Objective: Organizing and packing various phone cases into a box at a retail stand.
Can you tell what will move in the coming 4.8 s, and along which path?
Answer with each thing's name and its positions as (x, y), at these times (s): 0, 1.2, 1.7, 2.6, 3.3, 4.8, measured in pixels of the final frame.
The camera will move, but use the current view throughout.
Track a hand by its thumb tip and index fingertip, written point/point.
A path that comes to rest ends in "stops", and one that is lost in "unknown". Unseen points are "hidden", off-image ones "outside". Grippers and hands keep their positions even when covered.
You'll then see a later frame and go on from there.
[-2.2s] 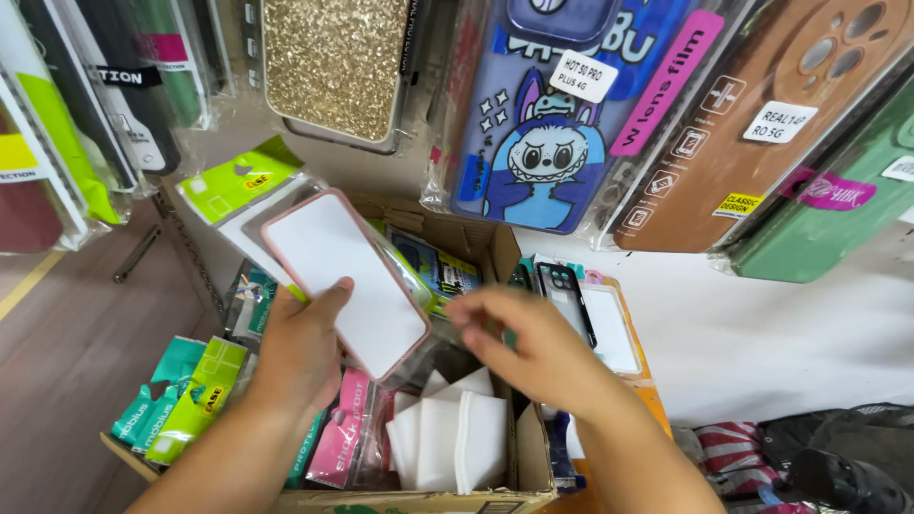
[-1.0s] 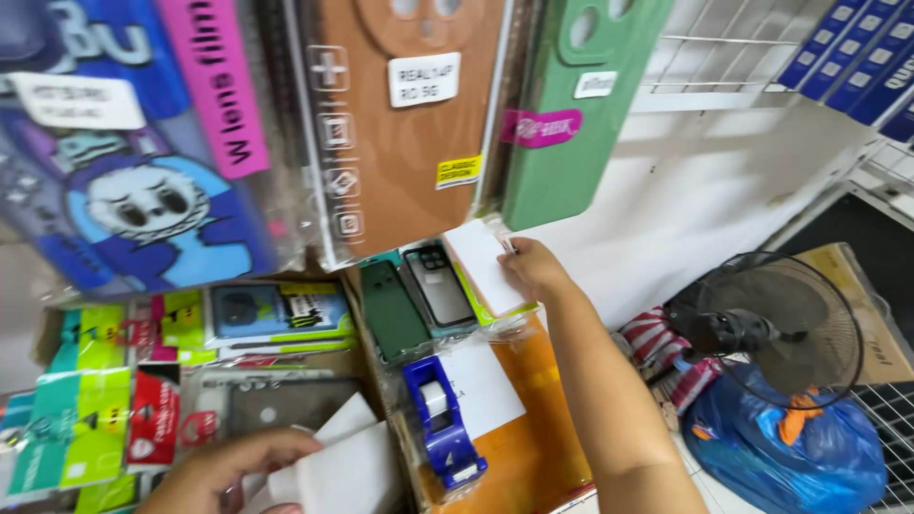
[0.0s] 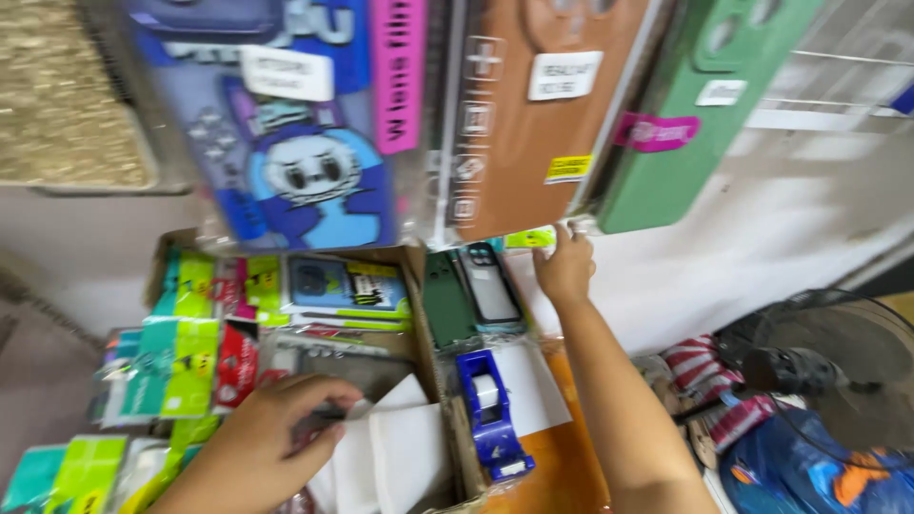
pink-rimmed phone case with green-topped sleeve: (534, 288) (517, 309) stops
navy-rimmed translucent phone case with clear bag: (350, 374) (332, 381) (235, 356) (231, 333) (218, 334) (235, 333)
white foam insert sheet: hidden hidden (223, 362) (224, 338) (214, 342) (231, 336)
left hand: (345, 437)/(356, 391) (250, 390)/(221, 338) (257, 382)/(267, 333) (260, 380)/(273, 333) (256, 386)/(262, 328) (278, 410)/(287, 342)
right hand: (536, 250)/(556, 221) (327, 354)/(332, 329) (236, 374)/(262, 352) (300, 415)/(317, 402) (296, 401)/(301, 384) (296, 412)/(335, 386)

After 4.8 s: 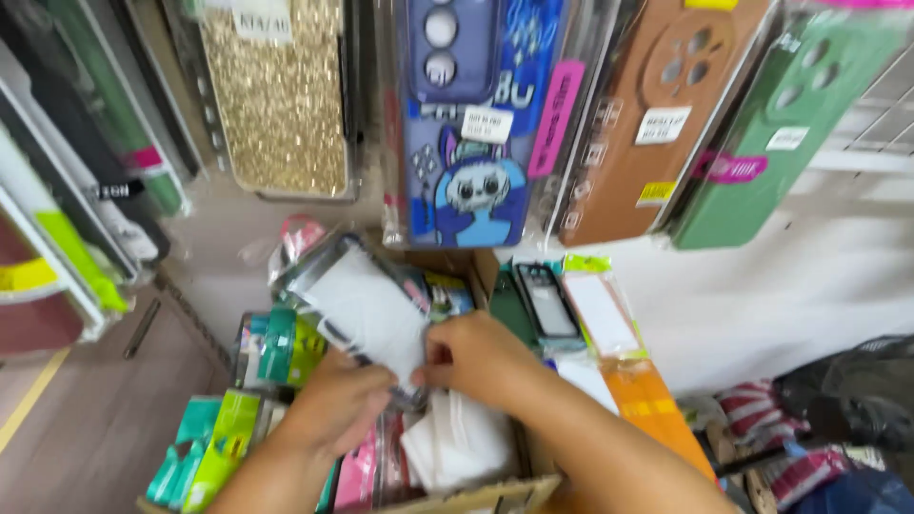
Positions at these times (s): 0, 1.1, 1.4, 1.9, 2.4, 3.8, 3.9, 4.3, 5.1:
navy-rimmed translucent phone case with clear bag: (360, 311) (341, 302) (342, 301) (333, 299) (347, 319) (389, 325) (379, 320) (346, 312) (342, 307)
white foam insert sheet: (363, 311) (345, 305) (349, 305) (338, 306) (353, 324) (396, 325) (399, 325) (449, 305) (482, 428)
left hand: (394, 376)/(400, 321) (379, 363)/(383, 326) (387, 358)/(383, 320) (368, 350)/(372, 323) (327, 309)/(377, 306) (385, 342)/(389, 305) (357, 313)/(379, 298) (351, 337)/(337, 298) (348, 345)/(335, 279)
right hand: (414, 376)/(444, 359) (416, 350)/(431, 346) (414, 357)/(428, 351) (429, 342)/(445, 333) (427, 378)/(421, 366) (403, 325)/(407, 235) (402, 303)/(418, 249) (482, 240)/(474, 230) (474, 369)/(442, 323)

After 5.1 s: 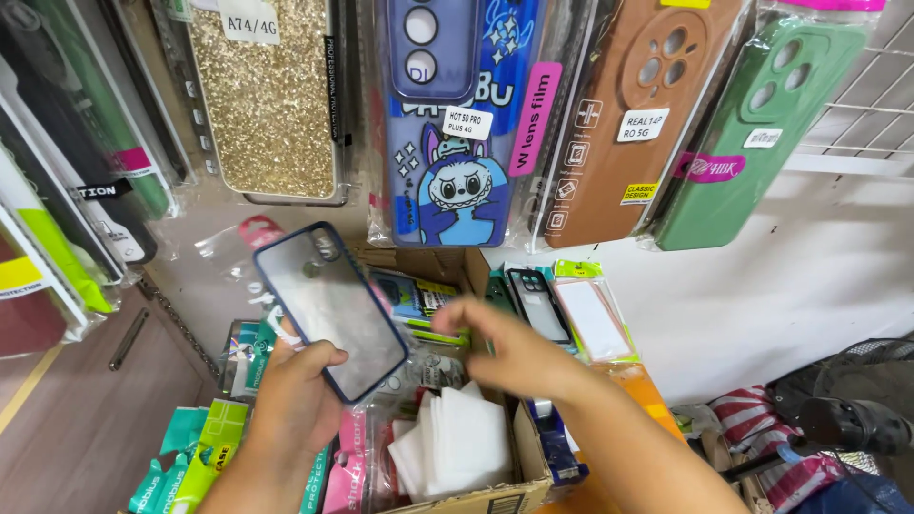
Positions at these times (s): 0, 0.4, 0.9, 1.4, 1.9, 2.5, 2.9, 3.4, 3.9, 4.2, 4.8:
navy-rimmed translucent phone case with clear bag: (330, 311) (485, 297) (541, 304) (516, 325) (470, 328) stops
blue-rimmed clear phone case: (414, 300) (414, 300) (414, 300) (414, 300) (400, 295) (368, 296) (354, 318) (364, 322) (341, 321) (335, 327) (422, 365)
clear and lime-green CASE sleeve: hidden hidden (410, 301) (410, 301) (389, 292) (354, 293) (334, 311) (340, 315) (316, 319) (316, 327) (296, 328)
white foam insert sheet: hidden hidden hidden hidden hidden (374, 293) (361, 314) (369, 318) (347, 317) (343, 322) (433, 358)
left hand: (339, 354)/(329, 289) (413, 376)/(381, 311) (453, 448)/(464, 406) (454, 463)/(460, 449) (434, 388)/(428, 371) (379, 336)/(388, 315) (400, 348)/(397, 320) (401, 352)/(401, 331) (375, 343)/(376, 308) (359, 323)/(381, 308) (272, 318)/(285, 303)
right hand: (464, 379)/(433, 333) (440, 284)/(432, 265) (532, 307)/(530, 293) (487, 280)/(499, 276) (431, 317)/(424, 296) (421, 315)/(433, 275) (412, 393)/(433, 354) (438, 347)/(442, 332) (470, 324)/(482, 315) (450, 345)/(444, 328) (522, 393)/(519, 386)

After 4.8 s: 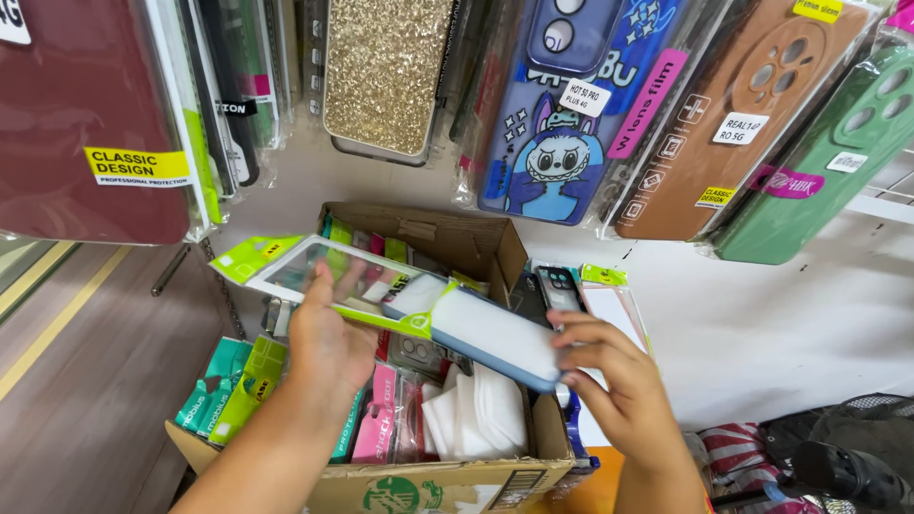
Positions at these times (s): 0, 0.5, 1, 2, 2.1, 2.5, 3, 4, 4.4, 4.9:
blue-rimmed clear phone case: (476, 331) (455, 278) (418, 288) (363, 278) (355, 274) (346, 266) (389, 275) (592, 269) (598, 284) (599, 288)
clear and lime-green CASE sleeve: (340, 281) (397, 305) (402, 295) (351, 294) (345, 292) (338, 286) (370, 288) (600, 275) (609, 288) (615, 282)
white foam insert sheet: (478, 330) (449, 278) (418, 287) (520, 380) (489, 408) (472, 406) (490, 392) stops
left hand: (317, 267)/(328, 257) (371, 259)/(413, 249) (411, 321)/(423, 273) (370, 296)/(357, 257) (364, 293)/(348, 252) (357, 293)/(331, 240) (387, 300)/(372, 242) (516, 274)/(503, 247) (533, 307)/(527, 292) (435, 289)/(431, 256)
right hand: (562, 379)/(562, 371) (511, 359)/(511, 351) (455, 368)/(415, 259) (606, 415)/(566, 390) (580, 422)/(529, 413) (515, 420)/(513, 397) (414, 280)/(416, 230) (554, 275)/(558, 254) (549, 312)/(561, 295) (535, 271)/(532, 270)

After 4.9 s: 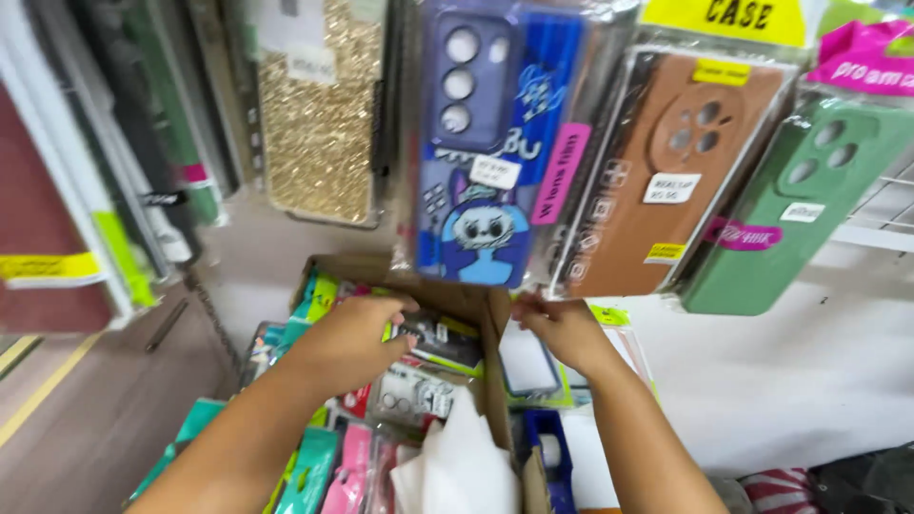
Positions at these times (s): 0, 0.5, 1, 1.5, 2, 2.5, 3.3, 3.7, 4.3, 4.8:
dark-rimmed clear phone case: (440, 340) (418, 342) (417, 305) (375, 278) (376, 282) (377, 283) (387, 287) (394, 295) (399, 296) (408, 302)
clear and lime-green CASE sleeve: (433, 343) (410, 345) (418, 308) (376, 282) (377, 286) (378, 288) (385, 290) (392, 295) (397, 299) (406, 304)
white foam insert sheet: hidden hidden (417, 305) (375, 278) (376, 282) (377, 283) (387, 287) (394, 295) (399, 296) (408, 302)
stack of white foam sheets: (454, 468) (454, 468) (454, 468) (468, 473) (463, 471) (467, 480) (496, 365) (471, 377) (470, 416) (470, 416)
left hand: (412, 342)/(410, 307) (403, 353)/(395, 330) (408, 322)/(416, 311) (375, 300)/(380, 281) (374, 303)/(380, 286) (377, 304)/(379, 288) (382, 313)/(375, 301) (389, 320)/(384, 307) (402, 323)/(393, 292) (409, 326)/(401, 288)
right hand: (527, 311)/(525, 309) (445, 363)/(435, 325) (449, 290)/(430, 275) (489, 489)/(447, 414) (506, 502)/(445, 438) (520, 500)/(437, 445) (493, 366)/(521, 318) (424, 361)/(458, 303) (422, 375)/(430, 338) (433, 378)/(440, 372)

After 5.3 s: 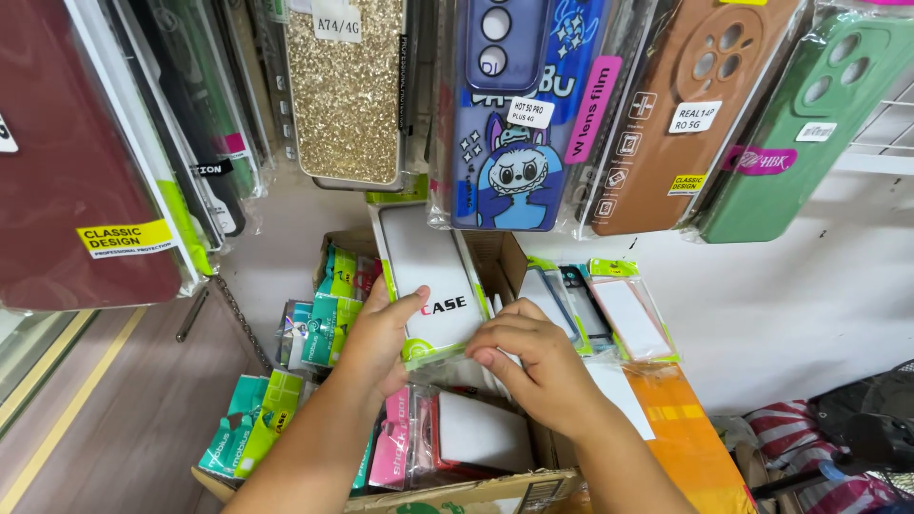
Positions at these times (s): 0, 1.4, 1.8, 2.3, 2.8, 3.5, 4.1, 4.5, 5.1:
dark-rimmed clear phone case: (427, 278) (435, 325) (518, 363) (463, 268) (468, 284) (393, 257) (413, 265) (481, 299) (606, 297)
clear and lime-green CASE sleeve: (426, 276) (402, 272) (357, 267) (458, 297) (460, 315) (395, 276) (416, 280) (481, 310) (606, 306)
white foam insert sheet: (427, 278) (437, 328) (521, 360) (463, 268) (468, 284) (569, 253) (499, 315) hidden hidden
left hand: (426, 289)/(421, 265) (388, 280)/(387, 258) (368, 282)/(344, 251) (451, 323)/(438, 244) (451, 303)/(445, 254) (393, 296)/(367, 242) (410, 308)/(385, 249) (463, 329)/(459, 250) (582, 315)/(573, 304)
right hand: (474, 367)/(473, 358) (482, 389)/(484, 374) (603, 420)/(620, 419) (495, 342)/(493, 326) (493, 337)/(470, 296) (604, 256)/(598, 248) (511, 359)/(536, 351) (498, 290)/(490, 272) (615, 290)/(608, 281)

